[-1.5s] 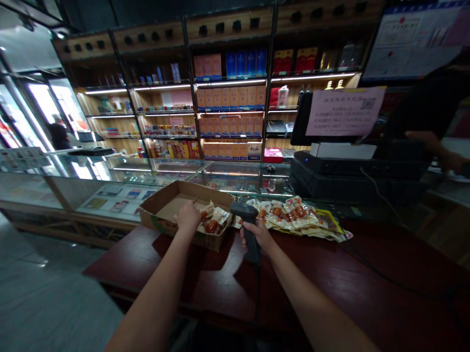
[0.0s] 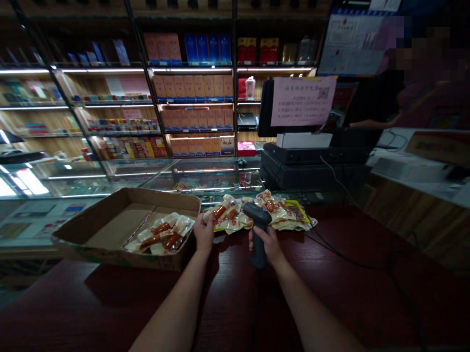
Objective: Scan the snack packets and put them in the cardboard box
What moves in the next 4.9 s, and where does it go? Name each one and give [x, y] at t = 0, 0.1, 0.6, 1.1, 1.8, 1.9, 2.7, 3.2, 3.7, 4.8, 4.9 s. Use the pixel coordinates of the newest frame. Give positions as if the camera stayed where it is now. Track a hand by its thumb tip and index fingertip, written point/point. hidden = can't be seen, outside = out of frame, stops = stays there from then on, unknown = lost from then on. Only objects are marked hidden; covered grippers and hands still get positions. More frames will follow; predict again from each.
dark gray barcode scanner: [259, 232] [260, 232] [257, 234] [257, 234] [230, 233] [227, 234] [256, 235] [253, 237] stops
white-and-orange snack packet: [219, 211] [219, 212] [219, 212] [220, 213] [158, 213] [156, 226] [142, 232] stops
left hand: [212, 215]/[211, 216] [211, 215]/[210, 216] [211, 216]/[211, 216] [212, 216]/[212, 216] [147, 216]/[146, 213] [143, 220]/[140, 212] [212, 226]/[211, 224] [214, 226]/[211, 220] [218, 228]/[216, 221] [215, 225]/[214, 216] [223, 232]/[221, 223]
right hand: [254, 226]/[252, 230] [254, 225]/[253, 229] [251, 227]/[249, 232] [251, 227]/[249, 233] [223, 225]/[225, 231] [219, 226]/[222, 234] [250, 226]/[249, 230] [246, 229]/[247, 235] [250, 231]/[248, 232] stops

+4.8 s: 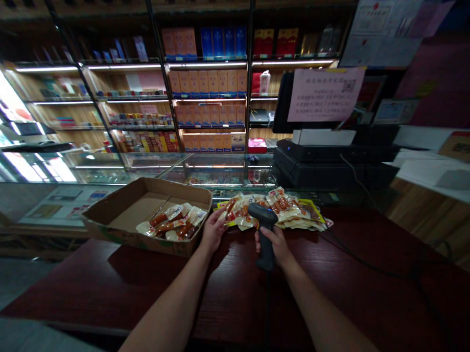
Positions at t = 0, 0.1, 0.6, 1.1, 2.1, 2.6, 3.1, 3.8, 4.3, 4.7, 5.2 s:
dark gray barcode scanner: [265, 233] [265, 233] [264, 235] [256, 243] [254, 244] [226, 229] [250, 231] [274, 232] stops
white-and-orange snack packet: [230, 207] [233, 212] [234, 213] [234, 209] [232, 206] [169, 196] [157, 224] stops
left hand: [227, 218]/[226, 210] [235, 225]/[233, 216] [232, 226]/[227, 221] [231, 221]/[226, 215] [229, 218]/[224, 216] [169, 201]/[162, 203] [203, 204]/[199, 196] [238, 214]/[233, 219] [223, 211]/[220, 212] [223, 211]/[220, 212] [228, 210]/[224, 208]
right hand: [261, 228]/[257, 227] [261, 227]/[257, 227] [259, 228]/[255, 227] [250, 239]/[247, 237] [247, 237]/[245, 237] [217, 223]/[217, 226] [243, 224]/[243, 227] [267, 225]/[265, 227] stops

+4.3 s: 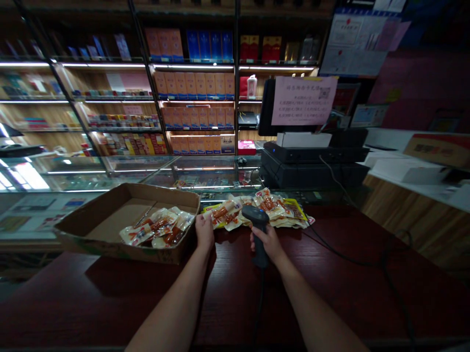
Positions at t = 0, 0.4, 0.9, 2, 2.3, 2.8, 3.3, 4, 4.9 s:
dark gray barcode scanner: [259, 234] [260, 233] [258, 234] [229, 232] [261, 230] [256, 235] [259, 235] [257, 236] [240, 228]
white-and-orange snack packet: [221, 211] [221, 212] [225, 212] [145, 226] [145, 226] [145, 226] [145, 226] [145, 226] hidden
white-and-orange snack packet: hidden hidden hidden hidden [227, 216] [217, 207] [217, 213] [219, 214] [180, 200]
left hand: [211, 214]/[207, 216] [210, 214]/[207, 216] [215, 213]/[212, 211] [190, 212]/[187, 203] [231, 219]/[224, 231] [215, 220]/[216, 225] [206, 217]/[208, 217] [208, 217]/[209, 217] [170, 207]/[169, 203]
right hand: [251, 227]/[251, 229] [253, 226]/[252, 230] [252, 226]/[252, 230] [222, 225]/[223, 231] [256, 222]/[255, 225] [250, 228]/[248, 230] [253, 227]/[251, 228] [250, 230]/[249, 233] [233, 221]/[233, 227]

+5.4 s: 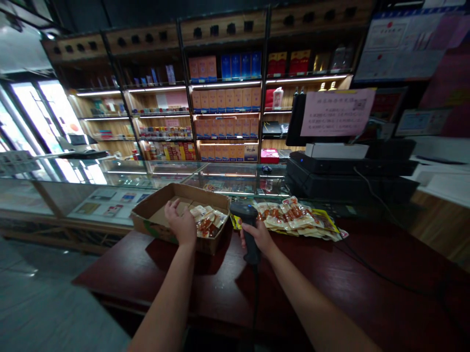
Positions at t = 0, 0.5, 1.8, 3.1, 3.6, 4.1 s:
dark gray barcode scanner: [249, 231] [286, 237] [279, 244] [233, 232] [257, 230] [283, 238]
yellow-edged snack packet: [236, 221] [243, 217] [253, 216] hidden [174, 217] [174, 217]
left hand: [186, 207]/[180, 200] [253, 228]/[245, 211] [245, 217]/[248, 217] unknown
right hand: [241, 224]/[241, 228] [281, 228]/[279, 232] [273, 239]/[271, 239] [224, 227]/[225, 229] [250, 224]/[250, 228] [276, 230]/[274, 233]

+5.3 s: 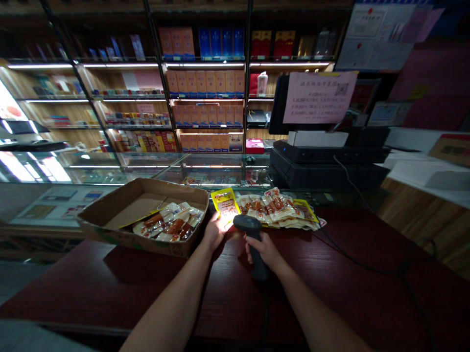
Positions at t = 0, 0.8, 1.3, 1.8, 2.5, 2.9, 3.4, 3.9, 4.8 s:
dark gray barcode scanner: [254, 244] [230, 231] [215, 236] [260, 231] [262, 236] [262, 237] [263, 236] [264, 236] [261, 240]
yellow-edged snack packet: [225, 206] [187, 195] [151, 212] stops
yellow-edged snack packet: hidden hidden [230, 211] [230, 211] [226, 210] [223, 213] [210, 214] [230, 214] [225, 212]
left hand: [224, 214]/[225, 206] [181, 201]/[182, 196] [141, 198]/[133, 189] [228, 215]/[221, 218] [220, 218]/[218, 214] [217, 212]/[217, 212] [217, 215]/[215, 212] [226, 214]/[218, 207] [220, 211]/[217, 209]
right hand: [246, 237]/[246, 239] [221, 224]/[221, 225] [205, 230]/[206, 232] [254, 223]/[253, 228] [255, 228]/[253, 230] [254, 229]/[254, 231] [257, 228]/[256, 233] [258, 227]/[256, 229] [252, 231]/[253, 237]

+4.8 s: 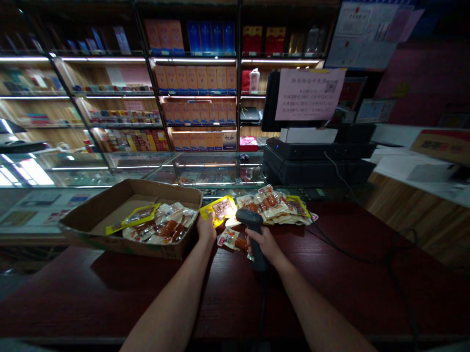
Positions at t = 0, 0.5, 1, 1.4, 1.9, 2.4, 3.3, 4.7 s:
dark gray barcode scanner: [255, 238] [247, 231] [209, 230] [244, 228] [265, 230] [266, 229] [264, 233] [245, 235]
yellow-edged snack packet: [219, 211] [213, 200] [132, 215] [137, 215] stops
white-and-orange snack packet: [236, 242] [236, 242] [236, 242] [236, 242] [241, 244] [241, 231] [228, 211] [218, 199]
left hand: [214, 211]/[211, 209] [204, 205]/[200, 199] [120, 212]/[85, 211] [213, 210]/[213, 210] [234, 240]/[227, 234] [230, 225]/[229, 219] [212, 211]/[212, 215] [204, 204]/[207, 198]
right hand: [246, 230]/[247, 235] [240, 222]/[240, 227] [197, 224]/[200, 224] [236, 218]/[238, 225] [259, 221]/[258, 223] [260, 221]/[260, 224] [258, 227]/[255, 227] [237, 228]/[236, 230]

